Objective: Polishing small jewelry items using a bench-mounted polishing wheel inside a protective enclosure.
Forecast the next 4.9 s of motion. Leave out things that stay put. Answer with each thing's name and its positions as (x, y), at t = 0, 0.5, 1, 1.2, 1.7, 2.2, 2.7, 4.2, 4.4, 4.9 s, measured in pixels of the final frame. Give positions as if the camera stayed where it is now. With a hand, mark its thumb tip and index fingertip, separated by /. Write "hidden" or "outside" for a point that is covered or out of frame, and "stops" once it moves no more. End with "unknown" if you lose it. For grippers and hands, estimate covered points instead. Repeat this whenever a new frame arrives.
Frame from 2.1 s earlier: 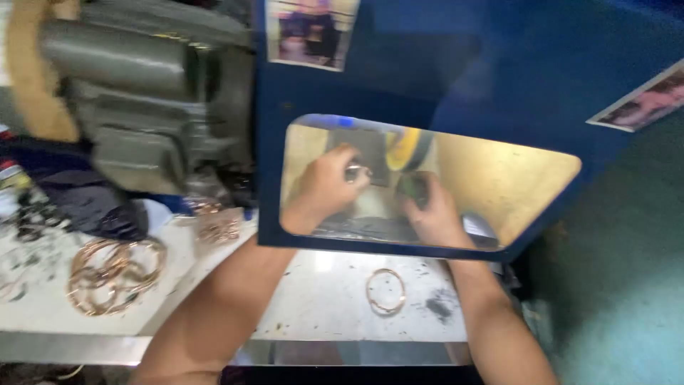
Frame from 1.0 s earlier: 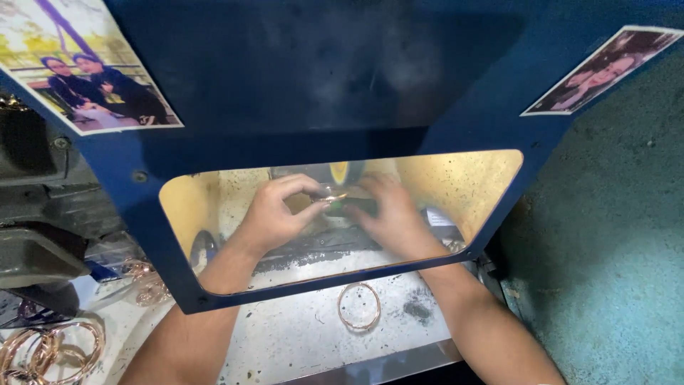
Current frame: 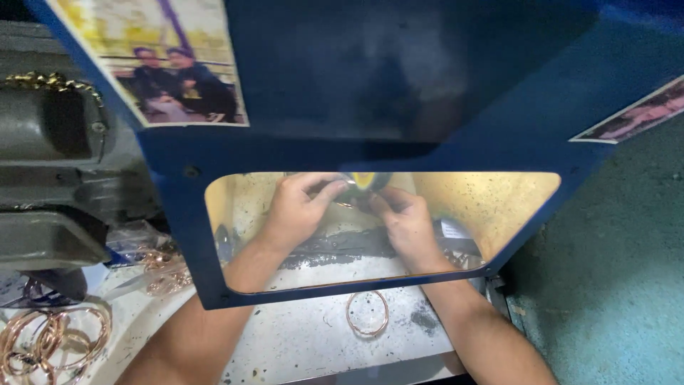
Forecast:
left hand: (349, 183)/(348, 174) (350, 202)/(355, 195) (346, 184)/(344, 178) (346, 186)/(347, 177) (344, 187)/(349, 178) (341, 181)/(341, 170) (346, 184)/(348, 177) (340, 181)/(344, 171) (349, 203)/(351, 181) (347, 185)/(348, 177)

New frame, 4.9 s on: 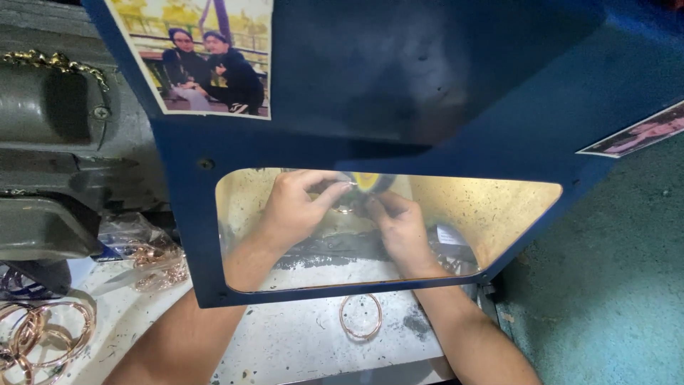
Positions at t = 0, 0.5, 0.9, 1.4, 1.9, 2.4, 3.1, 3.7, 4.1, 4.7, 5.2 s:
left hand: (350, 186)/(351, 178) (350, 182)/(349, 173) (349, 181)/(350, 175) (346, 188)/(357, 182) (345, 185)/(356, 175) (344, 179)/(351, 172) (340, 185)/(349, 173) (345, 194)/(354, 183) (349, 207)/(356, 197) (350, 184)/(352, 179) (349, 185)/(352, 179)
right hand: (362, 198)/(354, 196) (360, 198)/(351, 199) (366, 199)/(357, 198) (372, 202)/(361, 193) (372, 198)/(363, 187) (360, 196)/(351, 194) (364, 199)/(357, 195) (370, 207)/(363, 203) (370, 210)/(364, 205) (358, 200)/(349, 197) (358, 198)/(349, 197)

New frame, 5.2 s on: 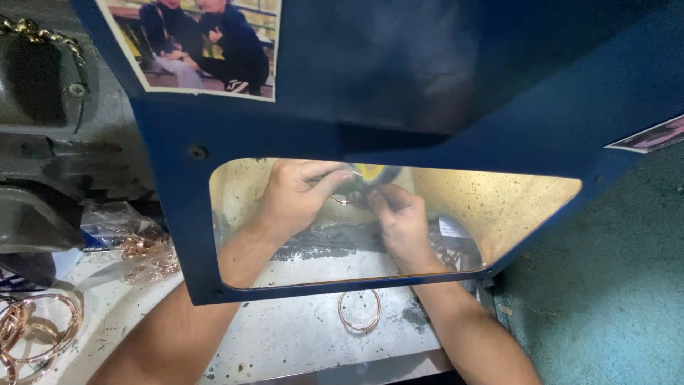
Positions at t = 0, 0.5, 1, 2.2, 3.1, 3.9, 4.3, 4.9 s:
green polishing compound block: (354, 190) hidden hidden (387, 196) hidden (356, 190) stops
left hand: (352, 174)/(356, 167) (360, 198)/(362, 191) (353, 193)/(356, 184) (331, 158)/(323, 145) (357, 189)/(359, 173) (352, 173)/(352, 163) (354, 189)/(361, 174) (349, 178)/(356, 170)
right hand: (361, 187)/(351, 186) (377, 200)/(372, 196) (348, 211)/(348, 187) (368, 192)/(377, 175) (373, 197)/(371, 182) (362, 188)/(357, 187) (369, 196)/(366, 191) (375, 187)/(367, 173)

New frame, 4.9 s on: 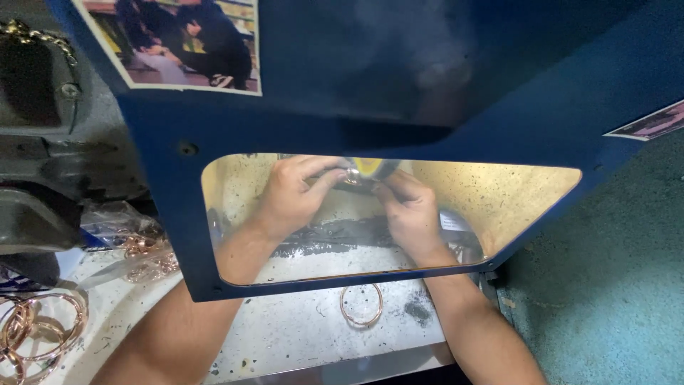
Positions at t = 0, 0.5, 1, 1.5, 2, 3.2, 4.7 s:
rose-gold bangle: (358, 178) (349, 181) (353, 184) (356, 175) (349, 180) (352, 184) (344, 178)
left hand: (346, 173)/(353, 165) (343, 165)/(345, 158) (343, 176)/(349, 168) (341, 170)/(352, 164) (338, 163)/(346, 158) (341, 172)/(354, 169) (341, 158)/(340, 153)
right hand: (372, 182)/(364, 167) (361, 184)/(355, 178) (368, 186)/(361, 181) (369, 180)/(362, 174) (360, 184)/(352, 178) (366, 182)/(359, 188) (349, 183)/(346, 182)

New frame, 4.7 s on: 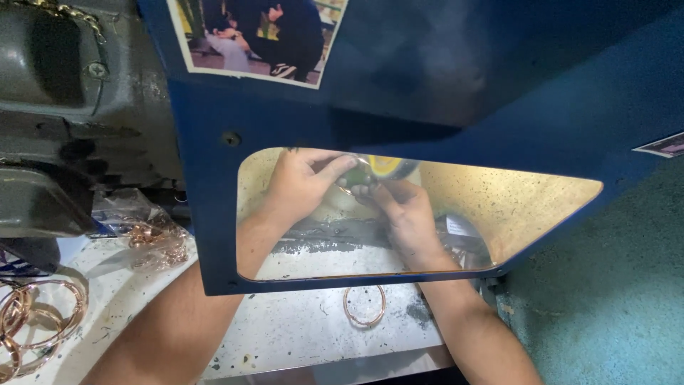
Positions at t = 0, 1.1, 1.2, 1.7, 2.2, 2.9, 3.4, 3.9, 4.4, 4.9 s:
rose-gold bangle: (357, 178) (373, 188) (371, 184) (360, 184) (367, 184) (373, 183) (362, 183) (367, 182) (380, 191) (371, 186)
left hand: (356, 157)/(354, 151) (366, 187)/(370, 180) (366, 181)/(369, 175) (365, 167)/(367, 161) (369, 174)/(374, 168) (365, 173)/(369, 168) (363, 164)/(362, 159) (361, 171)/(365, 162) (369, 179)/(377, 174) (365, 178)/(372, 171)
right hand: (361, 182)/(357, 182) (381, 191)/(376, 179) (379, 190)/(372, 179) (369, 186)/(364, 181) (380, 189)/(375, 185) (384, 188)/(376, 182) (372, 187)/(364, 182) (383, 185)/(375, 177) (397, 177)/(387, 171) (380, 190)/(373, 188)

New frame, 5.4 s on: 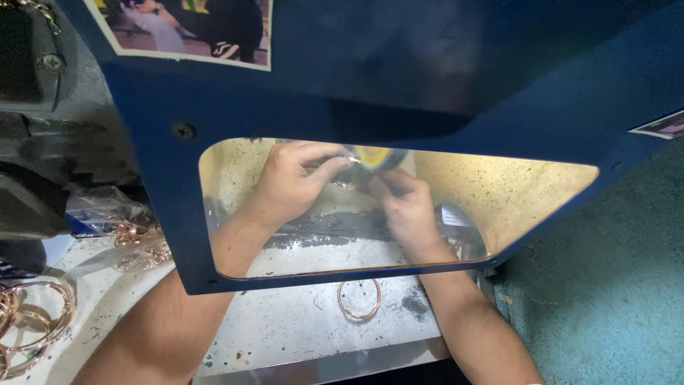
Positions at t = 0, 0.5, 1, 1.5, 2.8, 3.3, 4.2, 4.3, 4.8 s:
rose-gold bangle: (354, 174) (349, 175) (362, 182) (368, 175) (366, 180) (363, 169) (350, 171) (350, 170) (363, 173)
left hand: (349, 159)/(355, 153) (348, 157)/(352, 152) (354, 183)/(362, 174) (354, 169)/(362, 164) (352, 176)/(364, 174) (347, 160)/(360, 158) (342, 154)/(353, 152) (339, 153)/(350, 149) (356, 166)/(358, 162)
right hand: (364, 178)/(357, 174) (360, 177)/(352, 174) (378, 185)/(372, 183) (377, 178)/(371, 170) (382, 179)/(376, 176) (377, 168)/(370, 160) (369, 173)/(358, 174) (367, 173)/(359, 174) (379, 170)/(370, 161)

